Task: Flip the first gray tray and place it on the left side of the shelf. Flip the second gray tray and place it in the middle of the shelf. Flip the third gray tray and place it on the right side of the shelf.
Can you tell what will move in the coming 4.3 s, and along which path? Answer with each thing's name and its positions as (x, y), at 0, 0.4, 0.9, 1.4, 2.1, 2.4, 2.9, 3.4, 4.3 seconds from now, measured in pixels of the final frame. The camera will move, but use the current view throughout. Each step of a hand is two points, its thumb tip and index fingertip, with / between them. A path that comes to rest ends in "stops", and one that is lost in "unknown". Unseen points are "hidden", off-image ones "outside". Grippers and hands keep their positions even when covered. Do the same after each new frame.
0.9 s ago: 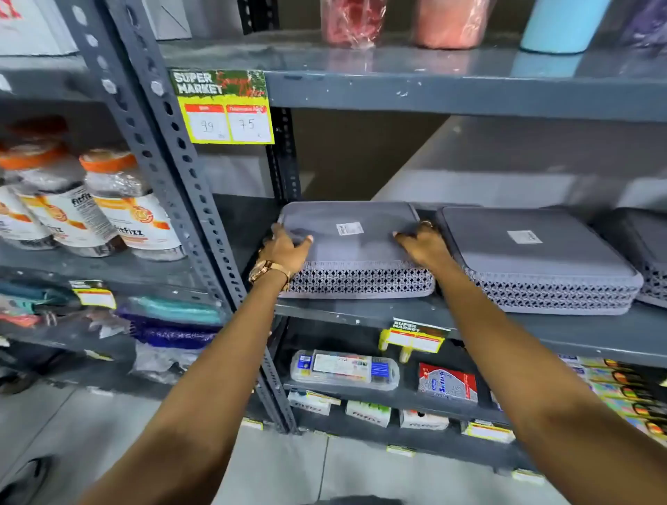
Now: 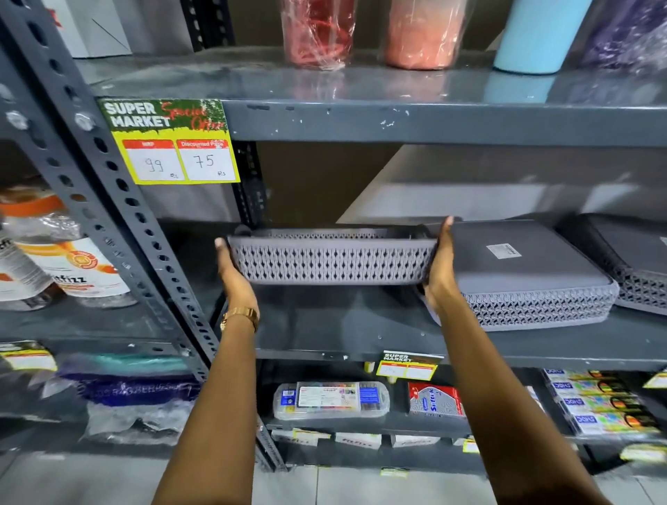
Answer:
gray perforated plastic tray: (333, 256) (332, 286) (309, 288) stops
gray perforated plastic tray: (518, 271) (518, 271) (518, 271) (511, 273) (550, 224) (554, 267) (530, 295) (514, 294) (514, 294)
gray perforated plastic tray: (625, 258) (625, 258) (625, 258) (625, 258) (625, 258) (625, 258) (625, 258) outside outside
left hand: (223, 239)/(234, 244) (230, 292)/(228, 291) (358, 247)/(354, 233) (484, 257)/(436, 257) (478, 203)/(464, 206) (479, 227)/(474, 227) (499, 282)/(462, 282) outside/(629, 230) outside/(652, 185)
right hand: (442, 217)/(417, 229) (410, 270)/(407, 273) (444, 256)/(438, 265) (561, 249)/(562, 255) outside/(631, 199) outside/(630, 230) (626, 273)/(616, 273) outside outside

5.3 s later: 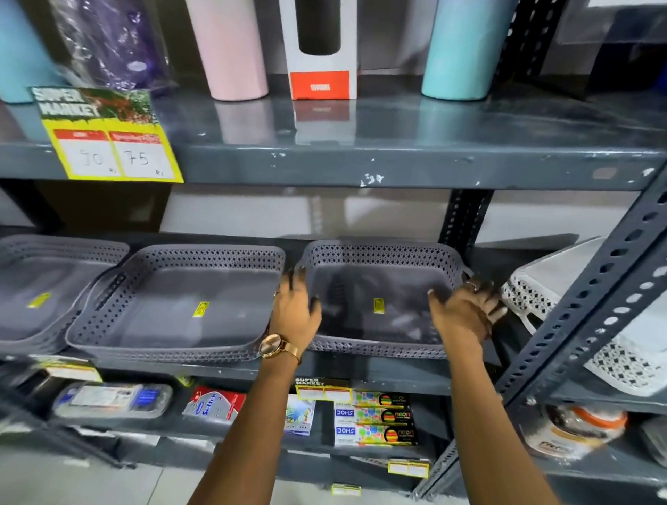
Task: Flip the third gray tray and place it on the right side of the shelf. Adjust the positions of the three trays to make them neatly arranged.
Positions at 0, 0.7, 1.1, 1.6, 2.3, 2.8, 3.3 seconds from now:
gray perforated plastic tray: (44, 294) (44, 294) (70, 293) (96, 270) (77, 287) (73, 291) (69, 291)
gray perforated plastic tray: (185, 302) (194, 303) (200, 300) (214, 273) (200, 300) (199, 304) (194, 303)
gray perforated plastic tray: (384, 298) (349, 300) (342, 300) (347, 279) (354, 310) (353, 315) (348, 316)
left hand: (314, 298)/(303, 266) (87, 319)/(65, 310) (95, 307)/(97, 298) (124, 278)/(124, 263) (96, 308)/(102, 290) (96, 309)/(99, 290) (93, 309)/(95, 291)
right hand: (431, 293)/(478, 281) (261, 302)/(294, 301) (274, 301)/(294, 303) (278, 272)/(298, 278) (269, 301)/(296, 316) (268, 302)/(299, 323) (260, 293)/(298, 321)

